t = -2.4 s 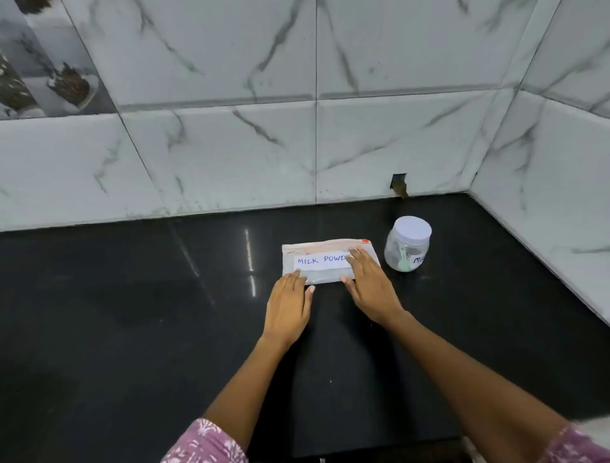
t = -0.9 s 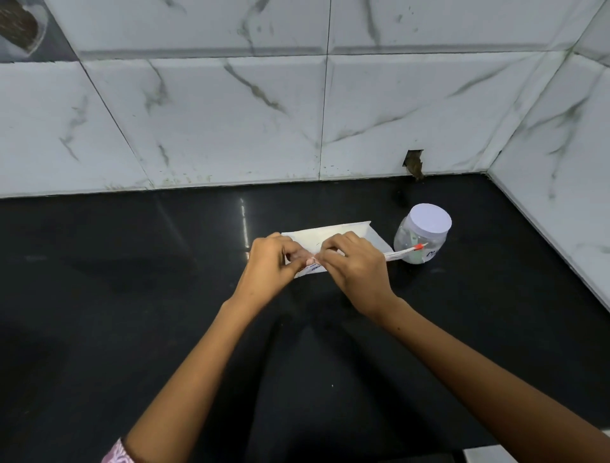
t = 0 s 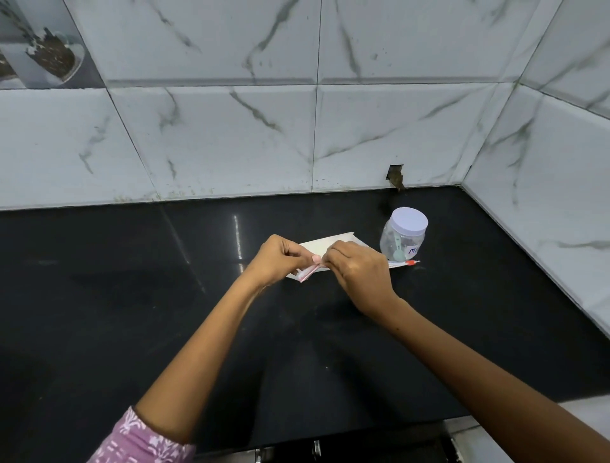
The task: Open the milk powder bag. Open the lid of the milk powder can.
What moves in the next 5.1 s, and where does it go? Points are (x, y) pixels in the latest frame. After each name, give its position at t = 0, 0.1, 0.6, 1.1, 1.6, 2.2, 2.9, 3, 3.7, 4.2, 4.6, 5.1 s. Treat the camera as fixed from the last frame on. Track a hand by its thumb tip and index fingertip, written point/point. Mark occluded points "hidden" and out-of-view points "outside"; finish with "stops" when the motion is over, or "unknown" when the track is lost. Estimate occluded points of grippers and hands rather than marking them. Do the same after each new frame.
clear zip bag labelled milk powder: (332, 250) (333, 251) (338, 255) (335, 267) (329, 273) (329, 275) stops
small clear labelled jar: (401, 241) (401, 241) (401, 241) (401, 241) (401, 241) (401, 241) (403, 242) (401, 241) (415, 274) stops
round lavender jar lid: (409, 221) (409, 221) (409, 221) (409, 221) (409, 221) (409, 221) (411, 219) (408, 220) (431, 250) (428, 249) (431, 250) (435, 249)
left hand: (318, 260)/(317, 265) (319, 268)/(319, 270) (308, 268)/(312, 273) (311, 301)/(322, 291) (297, 317)/(318, 302) (360, 305)/(359, 297) (412, 239)/(401, 222) (414, 237)/(396, 211) (440, 262)/(442, 235) (428, 258)/(435, 228) (452, 244)/(416, 238) (447, 261)/(452, 233)
right hand: (331, 256)/(334, 263) (331, 264)/(333, 269) (333, 280)/(336, 284) (339, 312)/(347, 307) (394, 301)/(387, 290) (405, 308)/(402, 302) (390, 243)/(419, 218) (394, 243)/(414, 218) (417, 277)/(426, 241) stops

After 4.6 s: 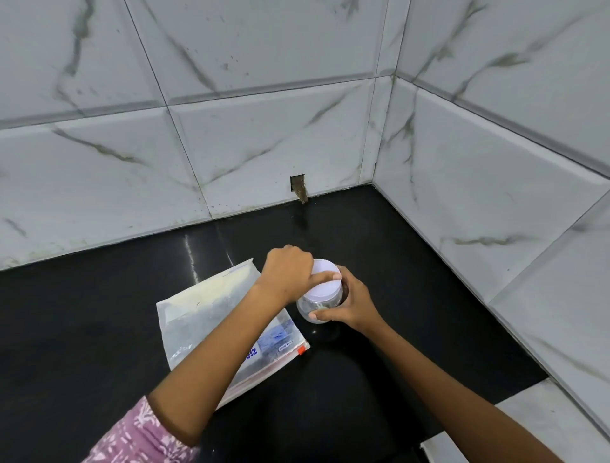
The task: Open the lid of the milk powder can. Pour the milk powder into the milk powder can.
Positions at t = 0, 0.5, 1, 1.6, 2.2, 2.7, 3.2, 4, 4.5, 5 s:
clear zip bag labelled milk powder: (221, 325) (221, 325) (221, 325) (221, 325) (221, 325) (226, 328) (219, 334) (183, 310) (195, 332) (203, 324)
round lavender jar lid: (322, 279) (328, 276) (308, 258) (316, 237) (309, 267) stops
left hand: (336, 272)/(304, 269) (336, 292)/(340, 256) (306, 249)/(310, 247) (284, 275)/(289, 278) (275, 301)/(278, 300) (251, 370)/(249, 355) (218, 401)/(220, 396) (101, 265)/(143, 256) (205, 287)/(206, 268) (233, 269)/(240, 265)
right hand: (311, 314)/(322, 270) (311, 315)/(323, 270) (301, 292)/(320, 235) (298, 251)/(325, 227) (305, 253)/(311, 258) (312, 275)/(313, 268) (266, 376)/(263, 374) (214, 243)/(228, 250) (242, 260)/(231, 269) (265, 272)/(270, 259)

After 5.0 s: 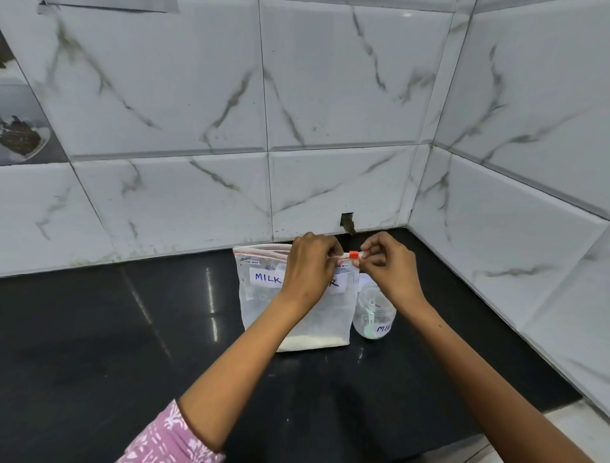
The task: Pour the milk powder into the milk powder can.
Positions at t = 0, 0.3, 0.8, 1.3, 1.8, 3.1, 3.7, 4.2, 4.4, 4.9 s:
clear zip bag labelled milk powder: (300, 301) (300, 301) (309, 281) (300, 297) (290, 304) (276, 285) (315, 275) (337, 267) (354, 260) (387, 254)
left hand: (335, 256)/(340, 254) (339, 250)/(343, 248) (322, 217)/(323, 219) (257, 235)/(253, 238) (235, 263)/(233, 261) (207, 249)/(201, 250) (252, 265)/(244, 250) (273, 239)/(266, 225) (283, 228)/(278, 215) (325, 286)/(315, 278)
right hand: (355, 263)/(362, 251) (352, 261)/(357, 252) (355, 308)/(369, 318) (371, 290)/(376, 278) (364, 284)/(363, 283) (331, 319)/(334, 315) (368, 306)/(366, 295) (377, 311)/(375, 303) (391, 304)/(390, 295) (421, 295)/(423, 287)

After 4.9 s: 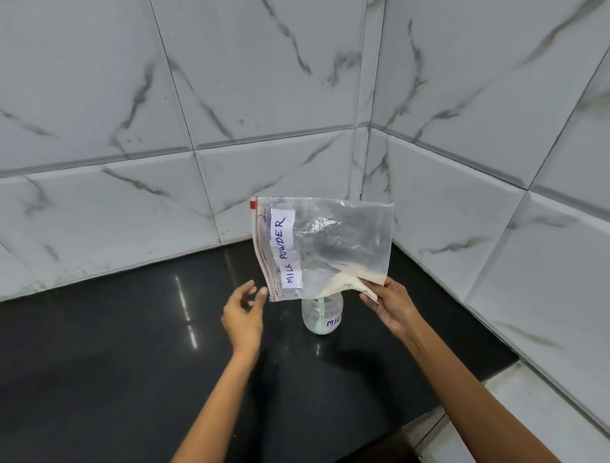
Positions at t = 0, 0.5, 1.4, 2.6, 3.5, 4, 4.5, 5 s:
clear zip bag labelled milk powder: (322, 247) (331, 258) (269, 262) (308, 307) (287, 252) (288, 221) (284, 223) (276, 234)
left hand: (263, 289)/(253, 282) (265, 283)/(262, 277) (209, 268)/(207, 264) (248, 346)/(246, 340) (228, 280)/(224, 275) (236, 254)/(231, 252) (244, 272)/(244, 266) (241, 285)/(243, 278)
right hand: (362, 284)/(362, 276) (364, 294)/(361, 285) (300, 304)/(300, 292) (349, 309)/(345, 299) (360, 280)/(358, 278) (352, 241)/(350, 233) (346, 231)/(345, 224) (342, 217)/(338, 218)

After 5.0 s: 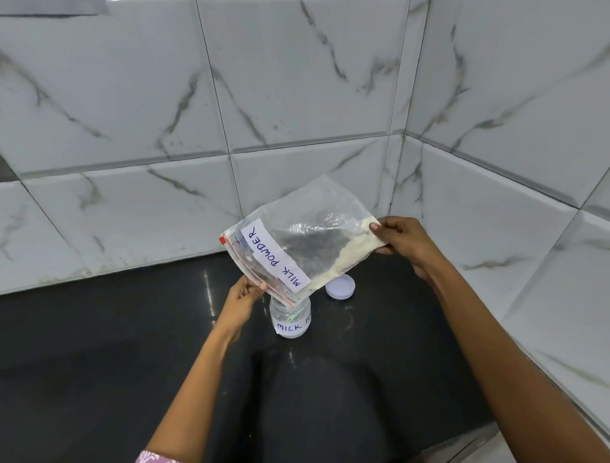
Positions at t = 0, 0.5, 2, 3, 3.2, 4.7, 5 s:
clear zip bag labelled milk powder: (303, 239) (300, 240) (292, 241) (276, 239) (274, 245) stops
left hand: (266, 287)/(268, 279) (268, 288)/(270, 281) (270, 292)/(272, 284) (267, 294)/(269, 290) stops
right hand: (370, 226)/(366, 227) (366, 230)/(364, 221) (353, 209)/(351, 213) (346, 199)/(343, 197) (338, 197)/(335, 194) (331, 211)/(339, 206) (337, 196)/(337, 198)

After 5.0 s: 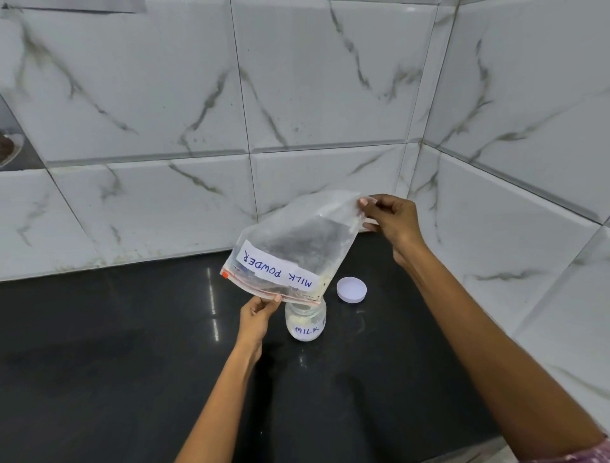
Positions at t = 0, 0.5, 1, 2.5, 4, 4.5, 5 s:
clear zip bag labelled milk powder: (295, 249) (294, 256) (295, 258) (277, 275) stops
left hand: (282, 298)/(283, 292) (280, 296)/(282, 296) (282, 292)/(283, 286) (280, 299)/(282, 287) (278, 298)/(276, 291) (273, 299)/(270, 295) (271, 297)/(269, 297)
right hand: (360, 200)/(359, 202) (343, 235)/(345, 224) (328, 273)/(330, 268) (322, 277)/(327, 276) (329, 278)/(330, 274) (326, 280)/(328, 280) (323, 243)/(319, 251)

